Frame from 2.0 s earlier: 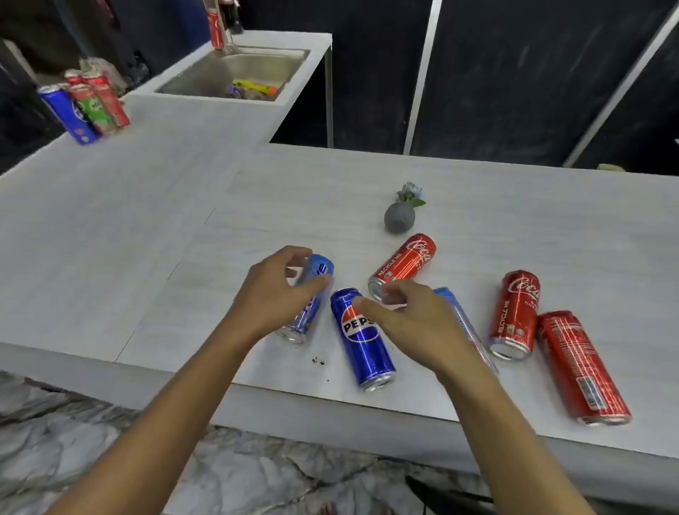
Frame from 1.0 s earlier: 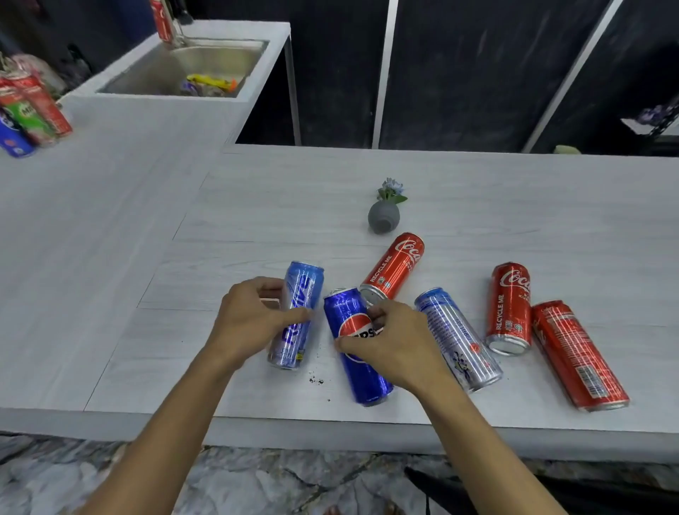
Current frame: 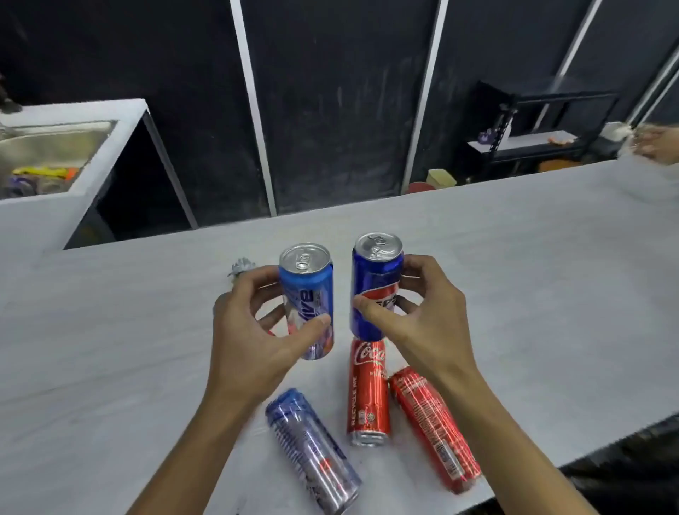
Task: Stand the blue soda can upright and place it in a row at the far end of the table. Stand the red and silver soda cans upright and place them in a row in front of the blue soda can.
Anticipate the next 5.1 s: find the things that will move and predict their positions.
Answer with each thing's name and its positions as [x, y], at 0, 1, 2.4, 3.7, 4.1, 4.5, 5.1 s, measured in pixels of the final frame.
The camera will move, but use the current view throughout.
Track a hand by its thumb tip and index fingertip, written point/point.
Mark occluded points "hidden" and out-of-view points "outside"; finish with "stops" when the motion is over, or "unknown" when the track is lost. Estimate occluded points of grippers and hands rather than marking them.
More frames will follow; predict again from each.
blue and silver Revive can: [308, 302] [456, 229] stops
dark blue Pepsi can: [376, 287] [494, 223] stops
blue and silver Revive can: [313, 451] [313, 451] [313, 451] [313, 451] [296, 454] [294, 450] [304, 395]
left hand: [328, 325]/[292, 272] [472, 235]/[444, 211] [461, 281]/[441, 262] [258, 376]/[242, 344] [273, 375]/[234, 351] [259, 382]/[231, 356] [255, 407]/[223, 352]
right hand: [357, 304]/[388, 263] [482, 227]/[509, 208] [488, 274]/[500, 262] [270, 444]/[309, 383] [276, 460]/[309, 434] [278, 455]/[308, 426] [279, 406]/[321, 353]

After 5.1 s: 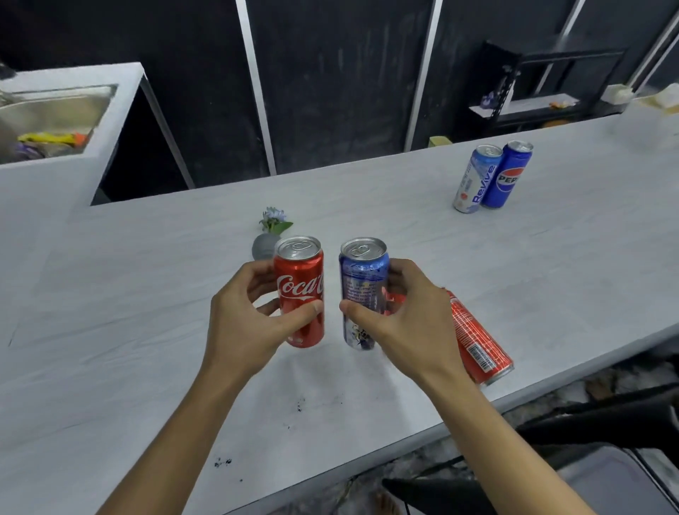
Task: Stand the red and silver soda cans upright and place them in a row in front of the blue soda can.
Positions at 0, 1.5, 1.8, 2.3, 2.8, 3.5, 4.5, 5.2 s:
red Coca-Cola can: [300, 291] [505, 193] [503, 195] [499, 194] stops
blue and silver Revive can: [364, 292] [544, 187] [541, 189] [538, 188] stops
red Coca-Cola can: [394, 303] [394, 303] [394, 303] [394, 303] [394, 303] [394, 303] [404, 309] [493, 267]
red Coca-Cola can: [476, 340] [476, 340] [476, 340] [476, 340] [476, 340] [476, 340] [470, 330] [556, 265]
left hand: [319, 306]/[286, 262] [530, 199]/[501, 175] [526, 200]/[498, 178] [521, 207]/[485, 188] [497, 229]/[471, 212] [442, 285]/[410, 253] [433, 296]/[397, 287] [520, 280]/[491, 236]
right hand: [343, 302]/[373, 261] [527, 193]/[555, 173] [525, 194]/[552, 175] [521, 201]/[543, 182] [528, 230]/[544, 215] [459, 296]/[479, 263] [448, 318]/[477, 305] [546, 273]/[580, 245]

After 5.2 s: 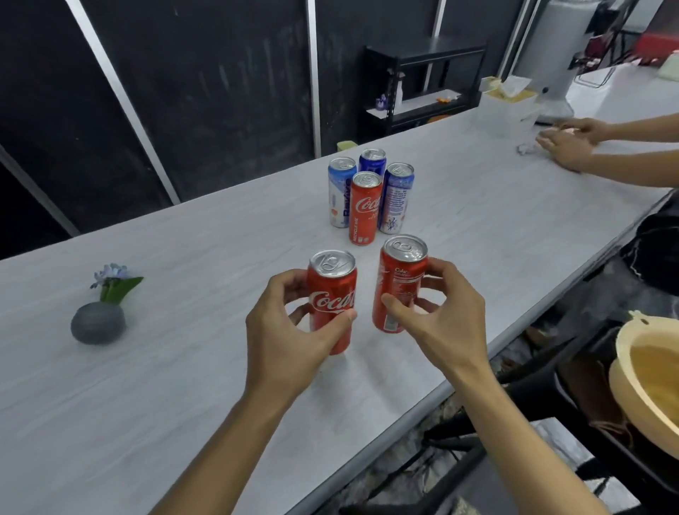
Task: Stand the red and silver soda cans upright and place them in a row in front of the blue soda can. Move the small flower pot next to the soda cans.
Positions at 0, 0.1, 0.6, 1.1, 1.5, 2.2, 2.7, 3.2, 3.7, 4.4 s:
red Coca-Cola can: [332, 302] [350, 282] [395, 225] [396, 221] [394, 222] [397, 229] stops
red Coca-Cola can: [400, 284] [410, 265] [433, 207] stops
small gray flower pot: [99, 322] [99, 322] [99, 322] [99, 322] [99, 322] [99, 322] [99, 322] [99, 322] [99, 322] [125, 318]
left hand: [354, 315]/[315, 272] [369, 301]/[331, 259] [417, 234]/[381, 207] [419, 228]/[384, 206] [417, 226]/[381, 206] [378, 280]/[361, 261] [281, 342]/[270, 311] [66, 391]/[59, 353] [0, 380]/outside [38, 399]/[27, 355]
right hand: [385, 297]/[415, 259] [396, 280]/[426, 245] [422, 215]/[447, 192] [418, 218]/[441, 195] [416, 219]/[438, 195] [420, 267]/[437, 249] [315, 350]/[336, 311] [107, 377]/[152, 328] [44, 333]/[89, 309] [45, 311]/[115, 320]

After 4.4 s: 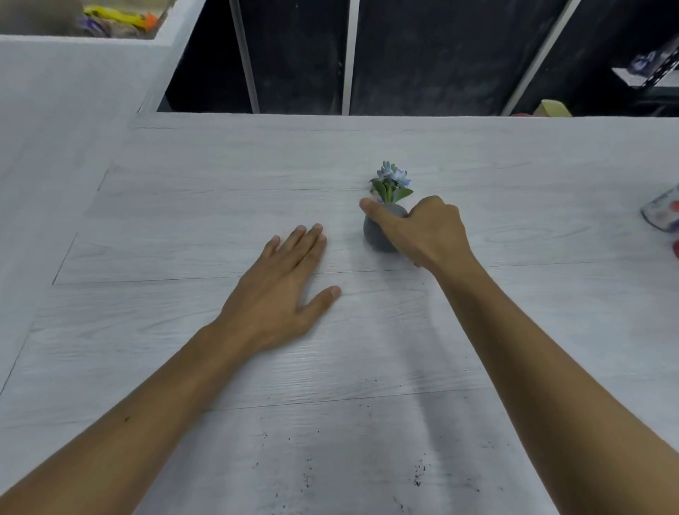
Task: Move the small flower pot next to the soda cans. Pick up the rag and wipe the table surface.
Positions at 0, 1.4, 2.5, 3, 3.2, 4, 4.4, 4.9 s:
small gray flower pot: [384, 227] [624, 202] [635, 215] [632, 216] stops
left hand: [337, 284]/[322, 230] [571, 234]/[556, 187] [606, 254]/[589, 200] [605, 254]/[585, 203] [610, 252]/[585, 200] outside outside outside
right hand: [365, 195]/[401, 231] [637, 198]/[661, 175] [642, 205]/[663, 196] [630, 215]/[653, 203] [638, 221]/[677, 201] outside outside outside

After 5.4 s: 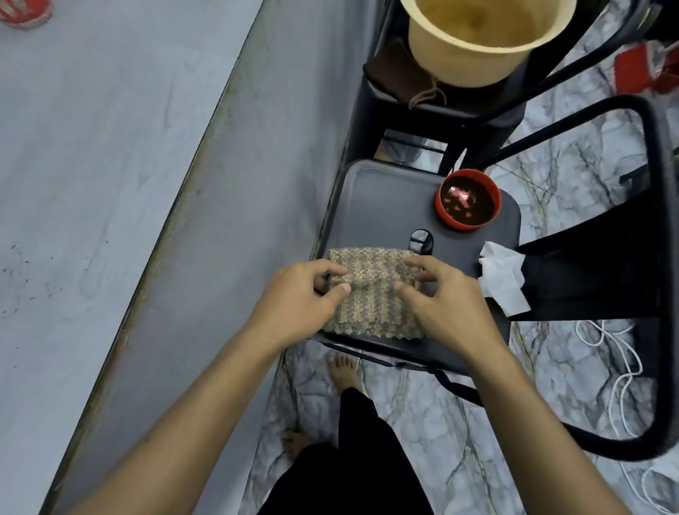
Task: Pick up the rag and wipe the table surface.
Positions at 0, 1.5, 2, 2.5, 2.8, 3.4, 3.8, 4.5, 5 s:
striped knitted rag: [373, 292] [364, 294] [211, 240] [16, 233] [62, 261] [42, 275] [56, 254] [110, 317] [5, 244]
left hand: [349, 283]/[350, 269] [313, 299]/[311, 278] [2, 291]/[15, 227] outside outside outside outside outside outside
right hand: [397, 283]/[400, 258] [394, 301]/[394, 276] [224, 237]/[212, 180] outside outside outside outside outside outside

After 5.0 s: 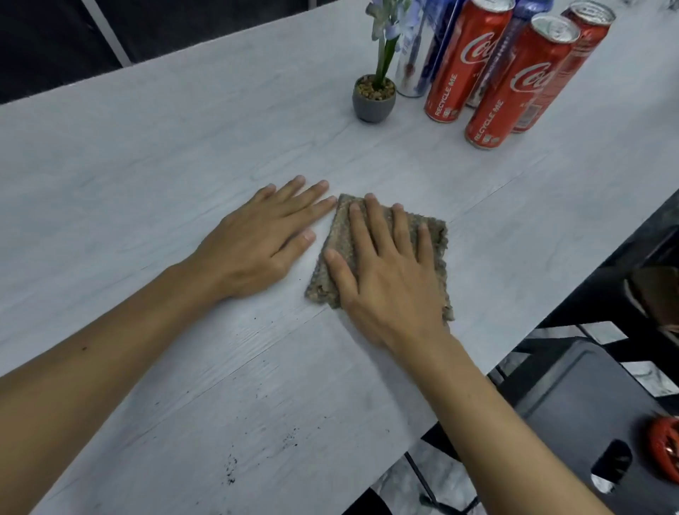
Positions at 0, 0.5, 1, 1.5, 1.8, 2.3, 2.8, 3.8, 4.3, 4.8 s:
striped knitted rag: [380, 257] [418, 354] [310, 349] [397, 320] [319, 313] [228, 375] [331, 377] [177, 372] outside [192, 359]
left hand: [310, 228]/[332, 193] [286, 252]/[306, 205] [242, 265]/[267, 218] [242, 266]/[265, 218] [242, 267]/[266, 218] [157, 293]/[185, 245] [156, 296]/[185, 246] [69, 362]/[102, 308] [56, 363]/[99, 309] outside
right hand: [331, 251]/[357, 204] [376, 350]/[401, 293] [257, 354]/[274, 289] [348, 301]/[381, 251] [270, 306]/[296, 251] [168, 375]/[194, 308] [287, 376]/[312, 309] [116, 377]/[158, 309] outside/[163, 502] [133, 363]/[164, 298]

